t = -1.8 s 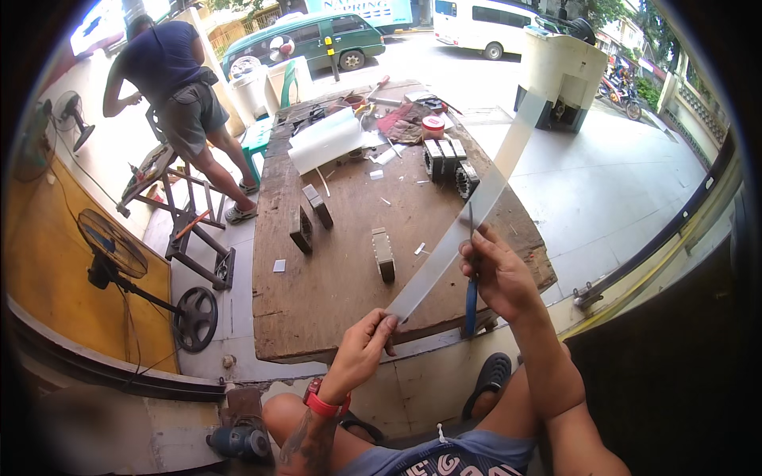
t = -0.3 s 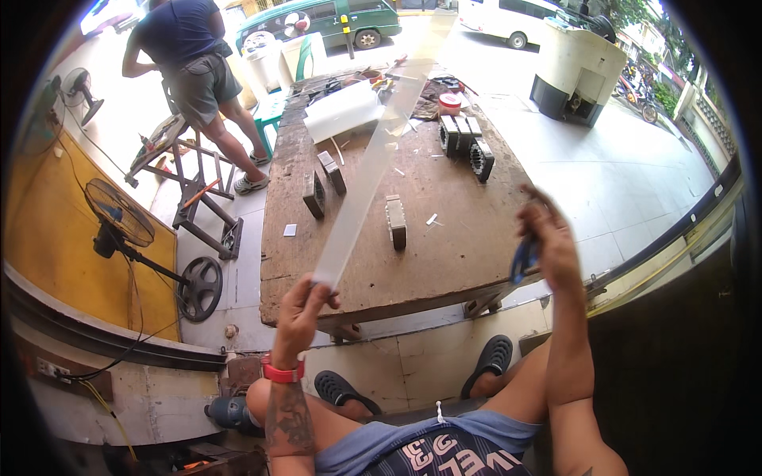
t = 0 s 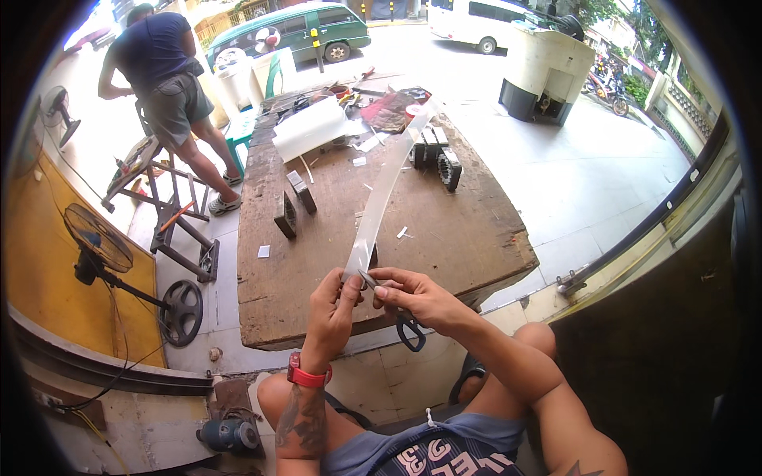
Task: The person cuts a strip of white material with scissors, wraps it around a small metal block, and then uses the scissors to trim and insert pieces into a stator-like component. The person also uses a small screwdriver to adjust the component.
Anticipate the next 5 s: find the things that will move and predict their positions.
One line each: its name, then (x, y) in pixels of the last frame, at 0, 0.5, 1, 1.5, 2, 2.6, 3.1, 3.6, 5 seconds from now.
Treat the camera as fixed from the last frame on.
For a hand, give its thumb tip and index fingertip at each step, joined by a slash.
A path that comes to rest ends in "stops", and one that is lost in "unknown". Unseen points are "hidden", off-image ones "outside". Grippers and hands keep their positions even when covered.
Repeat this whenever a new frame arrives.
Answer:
translucent white plastic strip: (383, 190) (398, 214) (431, 250) (408, 305) (382, 292) (381, 330) (389, 317) (388, 304) (374, 272)
blue-handled scissors: (395, 308) (402, 272) (512, 206) (415, 293) (422, 296) (495, 239) (463, 249) stops
left hand: (355, 281)/(359, 285) (377, 280)/(377, 286) (349, 349)/(338, 350) (332, 327)/(321, 317) (375, 292)/(375, 290) (371, 307)/(369, 311) (380, 298)/(375, 302) (375, 275)/(370, 280) (379, 304)/(376, 285)
right hand: (378, 292)/(363, 279) (389, 270)/(379, 255) (506, 184)/(507, 168) (387, 327)/(356, 300) (393, 287)/(385, 289) (464, 218)/(457, 210) (440, 240)/(437, 228) (393, 304)/(400, 281) (448, 244)/(450, 238)

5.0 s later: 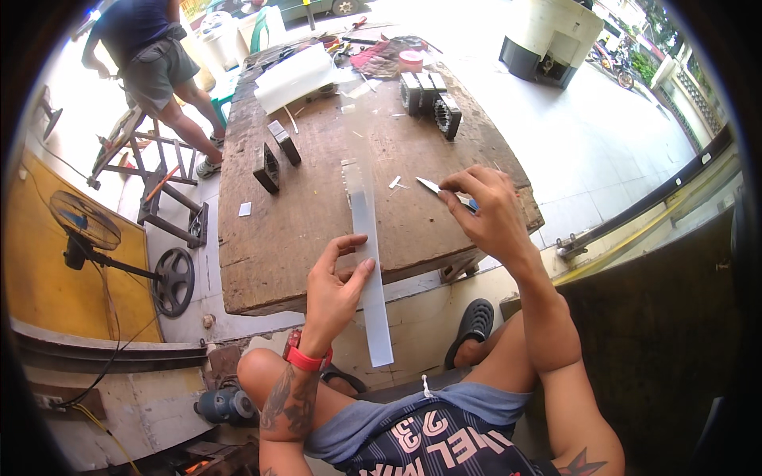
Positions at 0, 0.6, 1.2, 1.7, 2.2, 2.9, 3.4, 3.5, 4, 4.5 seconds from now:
translucent white plastic strip: (363, 226) (366, 244) (371, 295) (348, 216) (376, 240) (424, 239) (416, 236) stops
blue-handled scissors: (462, 200) (462, 200) (463, 205) (429, 167) (424, 159) stops
left hand: (369, 262)/(366, 241) (378, 286)/(372, 264) (377, 352)/(372, 324) (350, 236)/(318, 206) (346, 283)/(354, 247) (329, 297)/(328, 280) (306, 290)/(317, 272) (306, 294)/(316, 274) stops
right hand: (446, 195)/(448, 189) (426, 209)/(429, 203) (463, 206)/(472, 194) (446, 191)/(447, 168) (408, 261)/(401, 244) (352, 293)/(349, 280) (356, 276)/(334, 267) stops

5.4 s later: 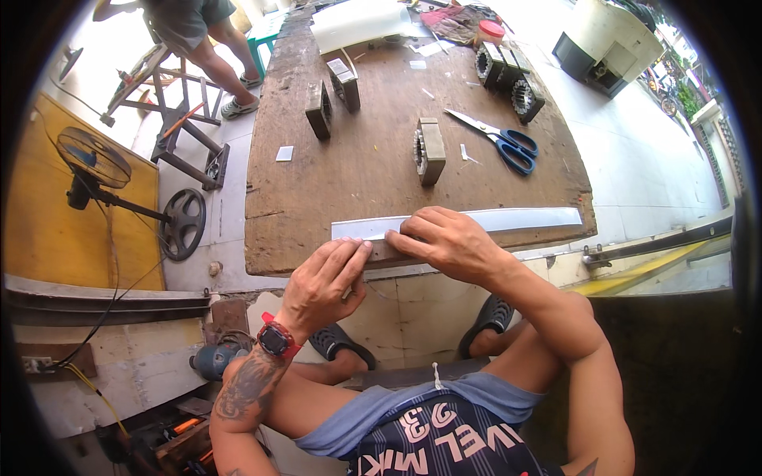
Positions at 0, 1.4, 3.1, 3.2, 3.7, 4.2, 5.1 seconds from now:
translucent white plastic strip: (467, 220) (455, 224) (440, 226) (440, 226) (408, 225) (412, 224) (417, 224)
left hand: (352, 277)/(368, 243) (390, 273)/(400, 234) (404, 279)/(414, 239) (402, 278)/(412, 238) (369, 274)/(378, 238) (384, 276)/(392, 235) (411, 270)/(425, 232)
right hand: (412, 249)/(393, 236) (446, 247)/(427, 237) (457, 247)/(443, 236) (458, 247)/(443, 236) (431, 246)/(410, 235) (448, 247)/(430, 236) (470, 243)/(456, 231)

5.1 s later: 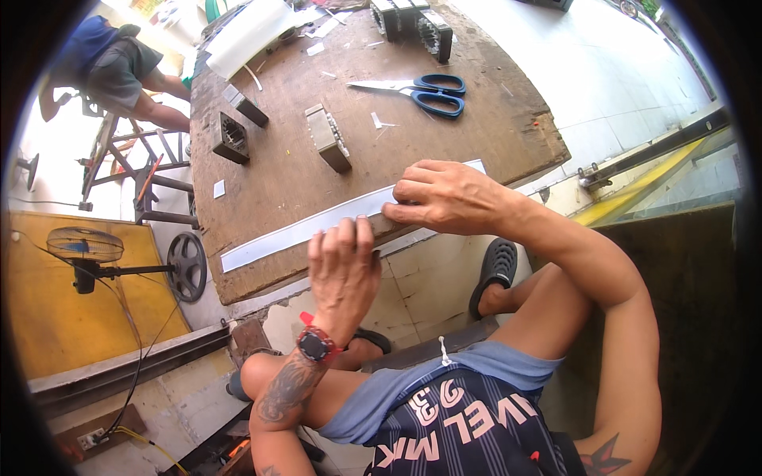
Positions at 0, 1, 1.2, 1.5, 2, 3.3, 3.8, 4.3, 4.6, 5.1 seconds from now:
translucent white plastic strip: (354, 211) (332, 215) (335, 213) (328, 217) (334, 214) (336, 210) (320, 188) (378, 241) (370, 230) (356, 209)
blue-handled scissors: (413, 89) (413, 89) (413, 89) (413, 89) (413, 89) (413, 89) (426, 106) (472, 139) (464, 149) (455, 181)
left hand: (373, 255)/(364, 216) (364, 261)/(348, 220) (375, 257)/(360, 215) (383, 256)/(373, 212) (398, 250)/(392, 208) (356, 251)/(354, 206) (338, 235)/(326, 214) (375, 233)/(367, 221) (378, 239)/(368, 222) (367, 236)/(347, 217)
right hand: (415, 213)/(392, 207) (406, 216)/(383, 208) (409, 214)/(389, 208) (414, 211)/(392, 205) (438, 205)/(419, 198) (467, 180)/(435, 178) (411, 106)/(419, 82) (467, 100)/(443, 89) (455, 119)/(431, 110) (436, 165)/(414, 142)

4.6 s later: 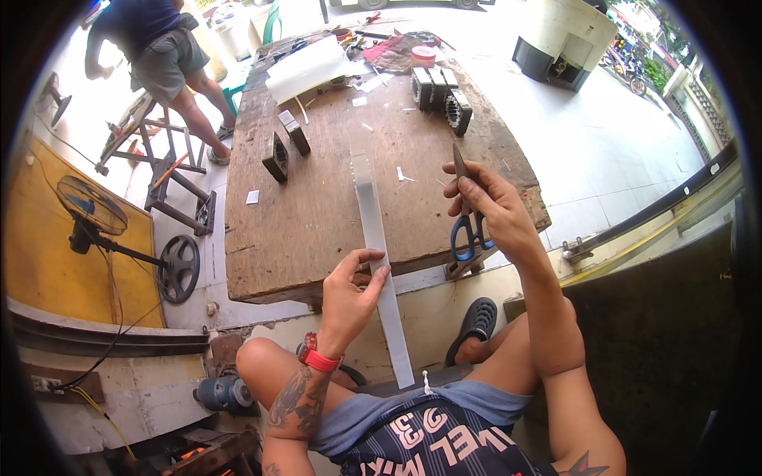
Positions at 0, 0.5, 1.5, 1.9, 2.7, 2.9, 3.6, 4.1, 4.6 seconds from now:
translucent white plastic strip: (379, 262) (372, 240) (440, 211) (370, 226) (378, 169) (412, 160) (396, 150) (403, 187) (358, 192)
blue-handled scissors: (467, 205) (456, 228) (405, 275) (442, 226) (410, 255) (423, 229) (391, 278) (431, 231) (521, 178)
left hand: (384, 269)/(378, 255) (378, 264)/(363, 246) (362, 259)/(358, 256) (299, 277)/(297, 279) (351, 236)/(325, 197) (367, 259)/(377, 254) (355, 245)/(360, 258) (332, 259)/(331, 265) (206, 277)/(218, 284)
right hand: (464, 181)/(446, 172) (444, 214)/(429, 195) (389, 258)/(368, 243) (427, 202)/(416, 202) (390, 226)/(375, 222) (415, 194)/(401, 185) (375, 255)/(359, 244) (422, 200)/(405, 191) (530, 140)/(520, 128)

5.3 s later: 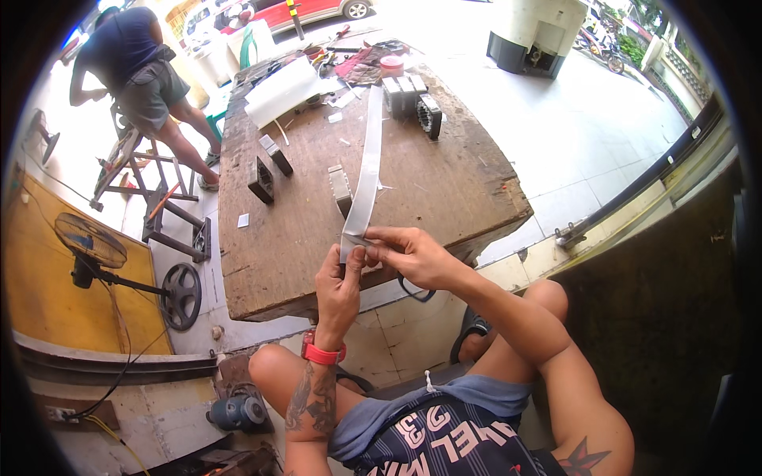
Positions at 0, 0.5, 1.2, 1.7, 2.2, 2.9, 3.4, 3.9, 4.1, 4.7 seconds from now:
translucent white plastic strip: (369, 173) (414, 206) (391, 243) (359, 238) (376, 295) (375, 300) (304, 224) (296, 234) (297, 254) (279, 284)
blue-handled scissors: (391, 259) (483, 158) (437, 241) (398, 274) (432, 200) (455, 192) (464, 188) (426, 181) (404, 206) (431, 271)
left hand: (358, 250)/(362, 262) (376, 302)/(372, 311) (323, 310)/(314, 294) (360, 266)/(368, 254) (376, 272)/(382, 286) (367, 292)/(382, 300) (298, 254)/(307, 255) (289, 230)/(283, 229) (376, 261)/(363, 240) (341, 240)/(338, 224)
right hand: (371, 247)/(360, 239) (460, 143)/(453, 126) (391, 276)/(370, 247) (370, 253)/(349, 259) (400, 200)/(379, 181) (449, 178)/(448, 169) (476, 203)/(473, 175) (401, 193)/(402, 186) (380, 219)/(379, 209) (409, 285)/(415, 271)

